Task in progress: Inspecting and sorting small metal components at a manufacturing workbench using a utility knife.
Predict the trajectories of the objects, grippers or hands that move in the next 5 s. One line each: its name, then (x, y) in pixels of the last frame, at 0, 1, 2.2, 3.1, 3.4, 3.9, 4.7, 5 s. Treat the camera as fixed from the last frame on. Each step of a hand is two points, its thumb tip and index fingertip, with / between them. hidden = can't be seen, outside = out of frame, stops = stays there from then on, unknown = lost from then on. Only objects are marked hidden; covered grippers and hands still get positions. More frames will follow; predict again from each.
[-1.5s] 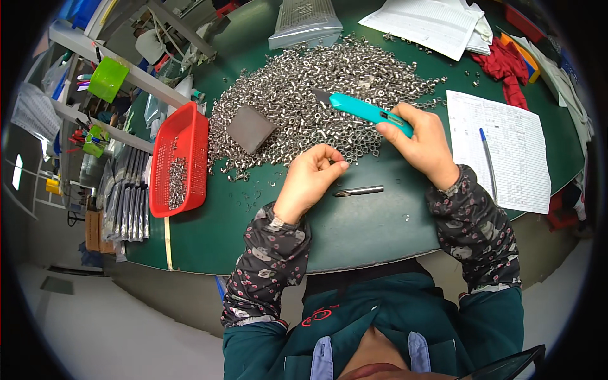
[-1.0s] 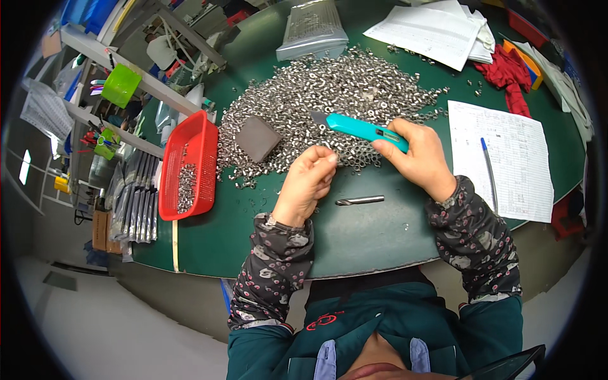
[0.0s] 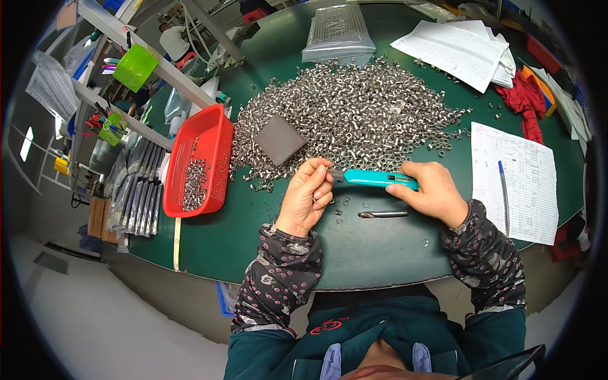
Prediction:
small metal ring: (328, 169) (328, 169) (327, 170) (335, 185) (338, 188) (326, 169) stops
left hand: (319, 167)/(327, 163) (321, 166)/(326, 169) (322, 166)/(325, 176) (332, 178)/(327, 191) (336, 181)/(331, 194) (319, 166)/(327, 173) (322, 168)/(325, 164) (322, 169)/(327, 167)
right hand: (390, 189)/(404, 183) (391, 190)/(407, 178) (392, 191)/(410, 180) (402, 189)/(416, 172) (406, 185)/(417, 169) (402, 183)/(415, 168) (390, 192)/(401, 185) (390, 190)/(404, 181)

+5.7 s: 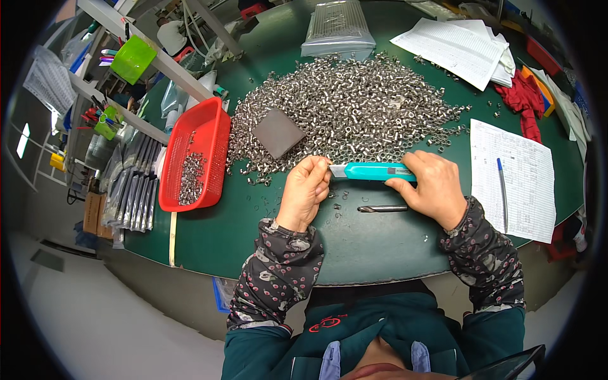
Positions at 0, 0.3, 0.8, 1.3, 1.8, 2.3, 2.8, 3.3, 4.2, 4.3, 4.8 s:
teal utility knife: (373, 171) (371, 170) (374, 172) (382, 160) (381, 165) (378, 171) (386, 151) (382, 158) (385, 151) stops
right hand: (393, 182)/(410, 173) (393, 181)/(410, 170) (391, 183)/(409, 175) (399, 175)/(416, 167) (399, 177)/(414, 169) (394, 182)/(410, 174) (401, 166)/(417, 162) (397, 173)/(413, 165) (396, 170)/(411, 168) (399, 166)/(413, 164) (399, 166)/(414, 165)

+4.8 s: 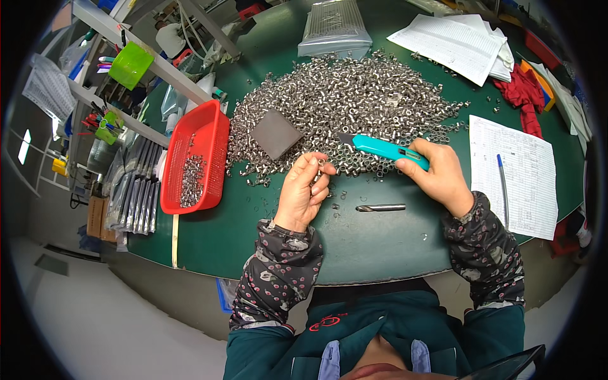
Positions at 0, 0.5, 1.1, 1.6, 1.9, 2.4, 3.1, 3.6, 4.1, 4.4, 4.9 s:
teal utility knife: (384, 148) (382, 154) (374, 169) (381, 151) (397, 125) (405, 111) (394, 112) (380, 153) (375, 165) stops
left hand: (312, 159)/(323, 157) (315, 158)/(324, 157) (319, 158)/(324, 158) (317, 161)/(323, 160) (352, 170)/(350, 169) (386, 147)/(382, 155) (392, 169)/(390, 158) (313, 154)/(320, 152) (315, 154)/(321, 150) (316, 154)/(323, 152) (317, 155)/(325, 155)
right hand: (397, 164)/(412, 163) (397, 168)/(411, 163) (390, 180)/(406, 174) (398, 167)/(417, 163) (408, 144)/(424, 146) (416, 133)/(429, 136) (409, 135)/(421, 130) (396, 166)/(411, 159) (389, 177)/(405, 172) stops

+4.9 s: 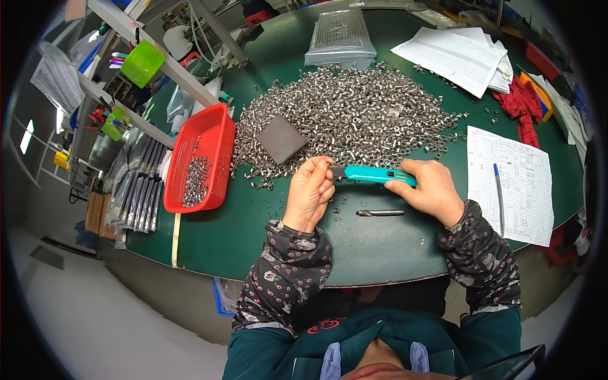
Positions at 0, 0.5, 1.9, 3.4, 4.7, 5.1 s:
small metal ring: (329, 166) (328, 164) (336, 177) (327, 162) (331, 169) (333, 171)
left hand: (321, 161)/(329, 161) (319, 160)/(329, 162) (333, 170)/(334, 181) (320, 161)/(325, 158) (325, 167)/(331, 163) (327, 169)/(333, 164)
right hand: (389, 186)/(404, 177) (391, 185)/(409, 176) (403, 183)/(419, 171) (390, 186)/(403, 180) (393, 185)/(408, 176) (397, 183)/(413, 171)

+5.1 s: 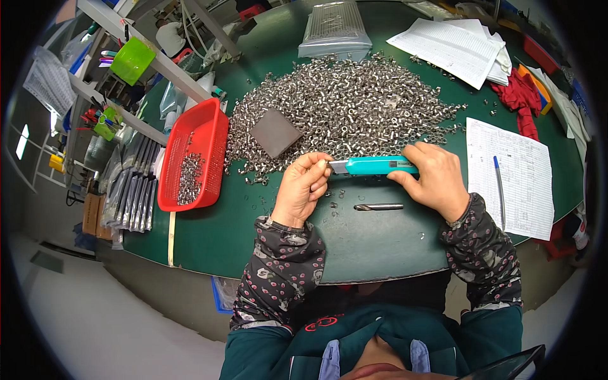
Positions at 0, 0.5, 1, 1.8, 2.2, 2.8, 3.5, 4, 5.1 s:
teal utility knife: (375, 165) (386, 167) (384, 164) (382, 154) (381, 161) (376, 169) (375, 164) (371, 168) (380, 151)
right hand: (394, 176)/(411, 163) (406, 173)/(422, 159) (403, 175)/(423, 164) (398, 169)/(412, 160) (396, 173)/(411, 165) (390, 181)/(407, 178) (391, 176)/(411, 173) (387, 180)/(406, 173) (394, 166)/(415, 167)

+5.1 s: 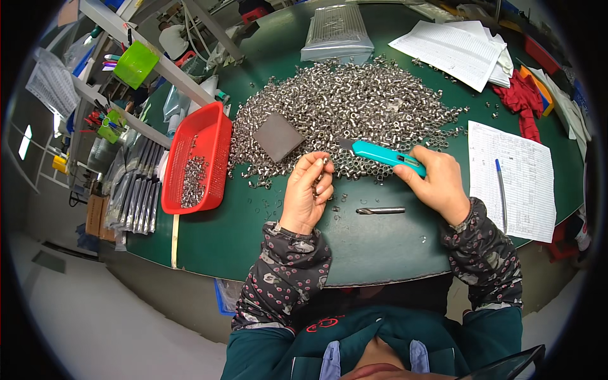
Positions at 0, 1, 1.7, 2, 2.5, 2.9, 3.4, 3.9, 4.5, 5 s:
teal utility knife: (382, 155) (373, 176) (387, 146) (394, 143) (392, 142) (396, 125) (391, 129) (388, 135) (373, 170) (373, 174)
small metal ring: (324, 161) (322, 161) (321, 174) hidden hidden hidden hidden hidden hidden hidden
small metal ring: hidden hidden hidden hidden hidden hidden hidden (359, 168) (321, 160) (327, 163)
left hand: (317, 161)/(324, 156) (315, 156)/(325, 174) (311, 157)/(328, 170) (251, 143)/(264, 145) (169, 142)/(176, 142) (342, 184)/(337, 179) (375, 179)/(367, 175) (358, 171)/(354, 169) (313, 156)/(321, 157) (317, 159)/(325, 159)
right hand: (395, 169)/(416, 170) (389, 187)/(407, 180) (399, 162)/(421, 163) (407, 159)/(425, 159) (405, 158)/(424, 159) (405, 144)/(418, 149) (403, 149)/(417, 153) (400, 153)/(415, 155) (389, 182)/(404, 174) (388, 186)/(404, 179)

